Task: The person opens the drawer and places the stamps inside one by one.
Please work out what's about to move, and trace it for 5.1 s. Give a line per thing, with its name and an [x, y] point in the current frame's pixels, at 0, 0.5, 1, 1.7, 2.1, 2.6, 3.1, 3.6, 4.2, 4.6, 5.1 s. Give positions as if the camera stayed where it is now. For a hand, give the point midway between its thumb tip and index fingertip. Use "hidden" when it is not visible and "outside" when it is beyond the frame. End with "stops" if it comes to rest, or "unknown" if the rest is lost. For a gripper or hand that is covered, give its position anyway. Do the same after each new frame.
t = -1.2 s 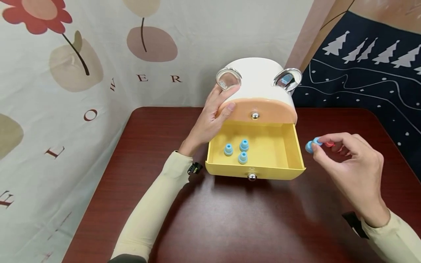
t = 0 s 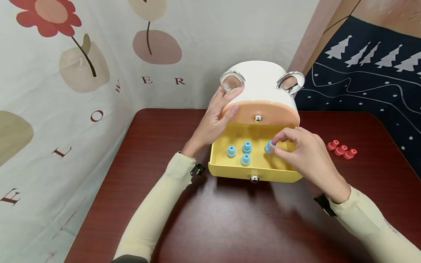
yellow drawer: [257, 155] [257, 155] [257, 155] [257, 155] [257, 155] [258, 156] [259, 150] [257, 140] [257, 133] stops
right hand: [267, 146] [259, 152] [260, 152] [276, 162] [268, 182] [253, 185] [252, 175] [248, 150] [248, 137] [247, 138] [250, 136]

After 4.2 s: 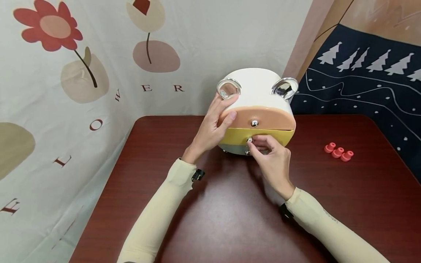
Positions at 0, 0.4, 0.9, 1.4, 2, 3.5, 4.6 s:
pale green drawer: [241, 150] [241, 150] [241, 150] [241, 150] [250, 148] [251, 161] [255, 168]
right hand: [244, 141] [244, 141] [246, 139] [244, 149] [242, 151] [244, 174] [249, 194]

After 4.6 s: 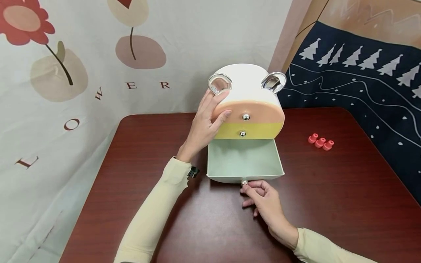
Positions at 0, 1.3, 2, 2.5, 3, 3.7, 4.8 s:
red stamp: [312, 138] [312, 138] [312, 138] [315, 135] [311, 139] [307, 138] [258, 147]
right hand: [240, 187] [294, 144] [308, 133] [308, 134] [309, 138] [305, 137] [257, 148]

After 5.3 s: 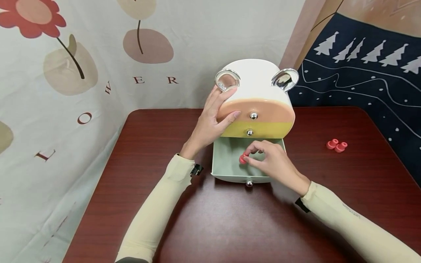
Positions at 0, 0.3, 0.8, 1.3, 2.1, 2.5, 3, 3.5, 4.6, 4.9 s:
right hand: [240, 158] [234, 161] [233, 163] [236, 161] [275, 146] [287, 144] [301, 142] [312, 142] [333, 142] [330, 142]

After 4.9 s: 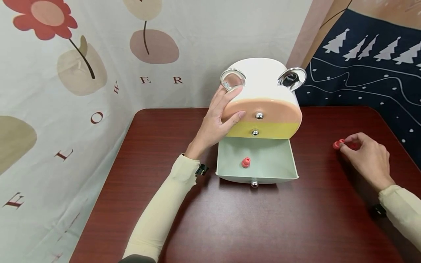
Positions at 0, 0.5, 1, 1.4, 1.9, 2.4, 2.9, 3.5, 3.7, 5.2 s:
red stamp: [338, 145] [334, 147] [323, 154] [315, 153] [290, 150] [265, 149] [256, 151] stops
right hand: [339, 143] [331, 146] [321, 153] [315, 152] [287, 149] [263, 149] [254, 151] [252, 154] [253, 155] [310, 136]

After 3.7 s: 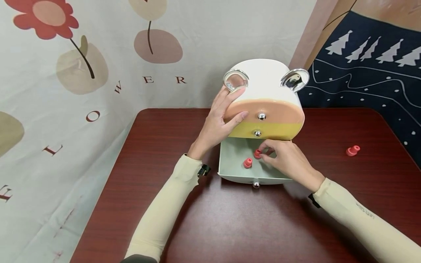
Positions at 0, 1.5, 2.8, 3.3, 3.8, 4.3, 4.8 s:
red stamp: [353, 150] [353, 150] [352, 150] [351, 150] [345, 154] [334, 157] [324, 156]
right hand: [255, 155] [313, 137] [351, 149] [353, 149] [345, 152] [334, 156] [325, 156]

